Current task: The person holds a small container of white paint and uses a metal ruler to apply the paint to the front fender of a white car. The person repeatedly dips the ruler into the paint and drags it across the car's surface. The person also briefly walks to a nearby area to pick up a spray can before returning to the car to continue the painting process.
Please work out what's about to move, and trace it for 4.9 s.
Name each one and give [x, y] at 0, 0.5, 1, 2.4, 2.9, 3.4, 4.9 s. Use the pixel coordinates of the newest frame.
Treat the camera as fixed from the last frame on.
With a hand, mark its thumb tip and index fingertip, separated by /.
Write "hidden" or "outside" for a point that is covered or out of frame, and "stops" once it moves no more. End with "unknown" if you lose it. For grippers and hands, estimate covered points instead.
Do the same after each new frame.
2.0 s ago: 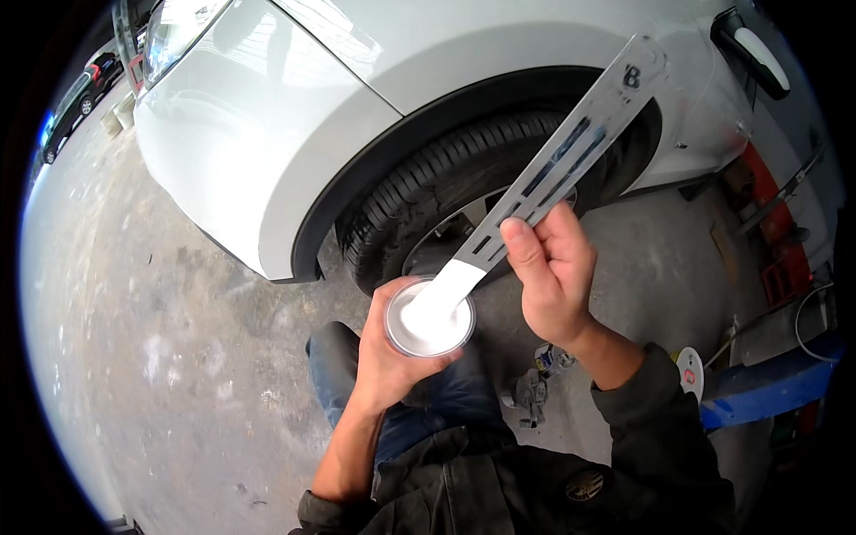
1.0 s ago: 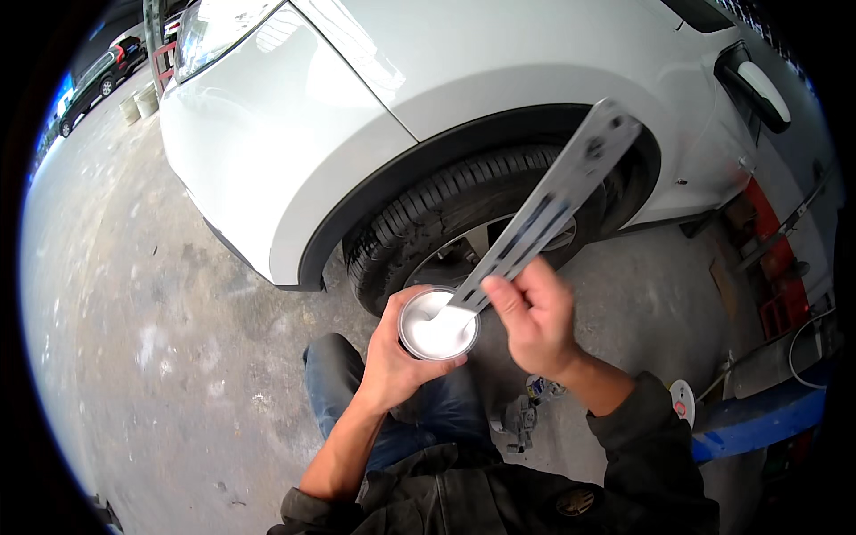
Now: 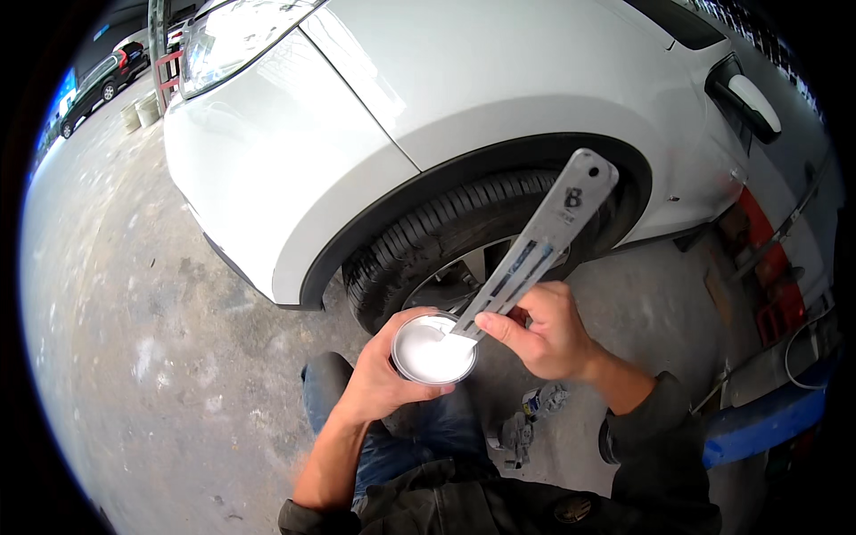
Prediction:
cup of white paint: [433, 350] [444, 343] [445, 260] [423, 227] [420, 226] [408, 217] [407, 220]
slotted metal ruler: [532, 251] [548, 214] [515, 137] [488, 86] [488, 74] [459, 75] [490, 56]
left hand: [452, 391]/[436, 315] [467, 379]/[438, 310] [473, 294]/[443, 226] [451, 254]/[421, 195] [446, 251]/[419, 195] [437, 241]/[409, 184] [439, 250]/[403, 196]
right hand: [481, 324]/[484, 317] [524, 248]/[520, 251] [488, 190]/[493, 195] [489, 75]/[495, 104] [493, 54]/[495, 80] [447, 101]/[475, 128] [498, 38]/[494, 66]

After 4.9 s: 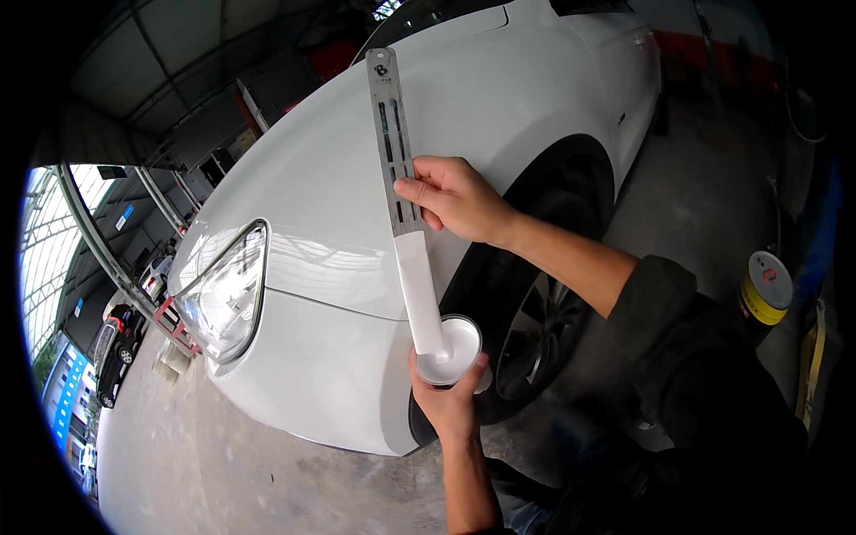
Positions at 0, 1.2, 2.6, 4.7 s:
cup of white paint: [449, 352] [446, 350] [454, 343] [645, 28]
slotted metal ruler: [404, 203] [393, 200] [408, 248] hidden
left hand: [486, 357]/[434, 335] [470, 349]/[432, 329] [481, 343]/[433, 322] unknown
right hand: [396, 186]/[413, 206] [386, 192]/[405, 206] [430, 286]/[458, 280] unknown

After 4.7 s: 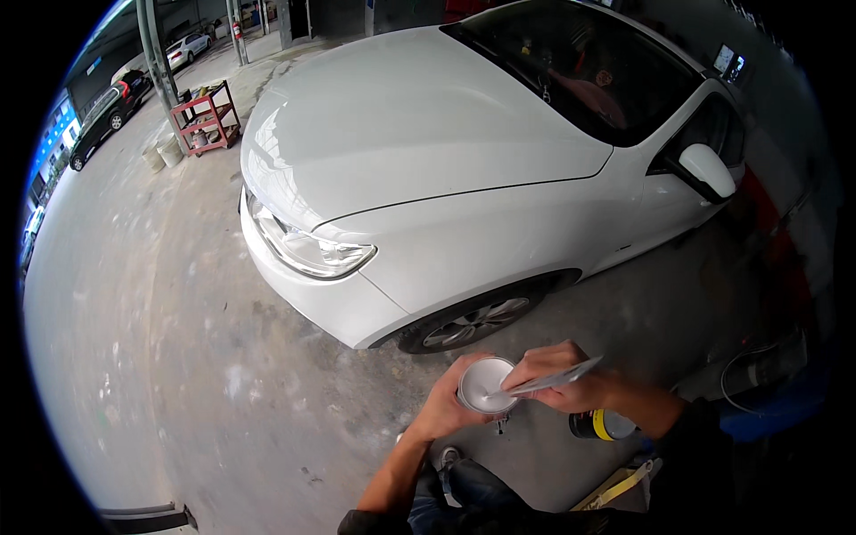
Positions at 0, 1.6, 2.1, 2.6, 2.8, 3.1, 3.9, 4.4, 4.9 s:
cup of white paint: [488, 385] [135, 405] [97, 294] [117, 193] [132, 158] [155, 129] [210, 72] [245, 51] [265, 39]
slotted metal ruler: [546, 380] [92, 331] [76, 237] [115, 139] [131, 121] [158, 100] [213, 55] [250, 27] [265, 19]
left hand: [498, 417]/[491, 359] [149, 434]/[132, 377] [103, 298]/[99, 282] [118, 198]/[119, 187] [132, 162]/[135, 150] [153, 134]/[159, 123] [212, 73]/[214, 70] [244, 51]/[249, 49] [268, 39]/[270, 37]
right hand: [515, 397]/[514, 386] [105, 380]/[105, 372] [78, 263]/[85, 260] [108, 163]/[113, 160] [125, 135]/[129, 134] [149, 114]/[152, 112] [211, 60]/[213, 59] [246, 35]/[249, 36] [265, 24]/[268, 24]

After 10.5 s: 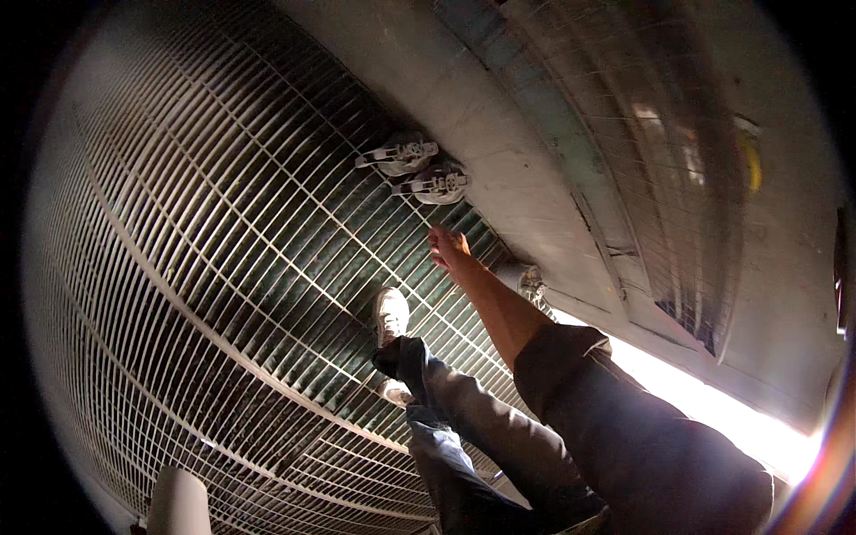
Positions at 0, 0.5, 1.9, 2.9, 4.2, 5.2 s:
cup of white paint: [178, 506] [174, 396] outside [763, 379] [769, 213] [762, 119]
slotted metal ruler: hidden hidden outside [790, 351] [783, 197] [770, 108]
paint spray gun: [436, 185] [447, 181] [585, 510] [710, 393] [690, 293] hidden
left hand: outside [187, 499]/[150, 463] outside [757, 391]/[767, 369] [770, 220]/[771, 203] [762, 122]/[762, 114]
right hand: [430, 221]/[426, 236] [436, 175]/[426, 182] [598, 495]/[579, 504] [705, 397]/[696, 401] [691, 297]/[684, 295] [723, 186]/[717, 190]

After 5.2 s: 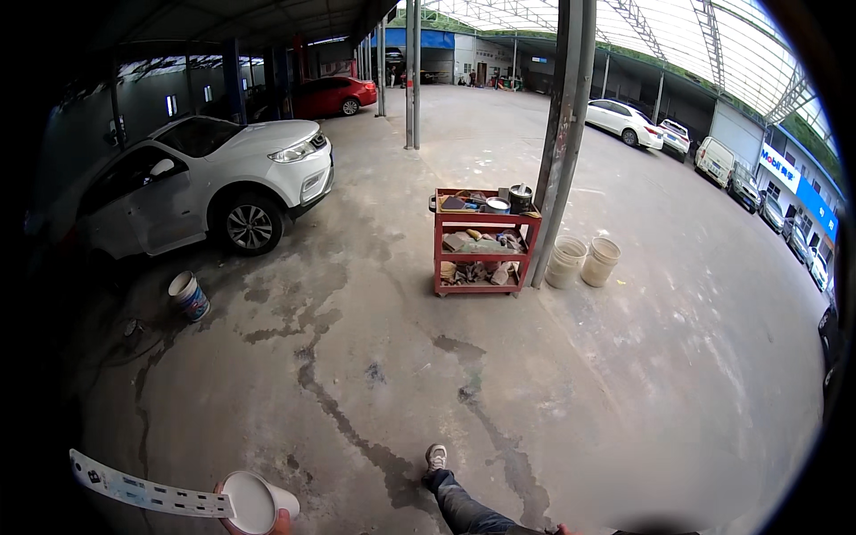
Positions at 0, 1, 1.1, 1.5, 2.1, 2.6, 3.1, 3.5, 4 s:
cup of white paint: [257, 504] [289, 152] [293, 146] [316, 121] [341, 101] [349, 96] [344, 93] [334, 93] [323, 94]
slotted metal ruler: [150, 495] [257, 132] [264, 126] [289, 104] [325, 91] [334, 87] [331, 87] [323, 86] hidden
paint spray gun: hidden hidden hidden [414, 214] [404, 180] [405, 151] [402, 133] [389, 121] [376, 110]
left hand: [275, 509]/[231, 487] [294, 152]/[282, 151] [298, 146]/[285, 145] [320, 120]/[307, 120] [345, 101]/[338, 100] [351, 95]/[344, 95] [347, 93]/[340, 93] [338, 93]/[330, 93] [327, 93]/[318, 96]
right hand: [561, 518]/[563, 531] [425, 274]/[435, 296] [417, 268]/[426, 290] [416, 205]/[422, 220] [404, 174]/[406, 185] [407, 146]/[408, 154] [405, 127]/[407, 134] [388, 130]/[390, 134] [372, 110]/[377, 112]

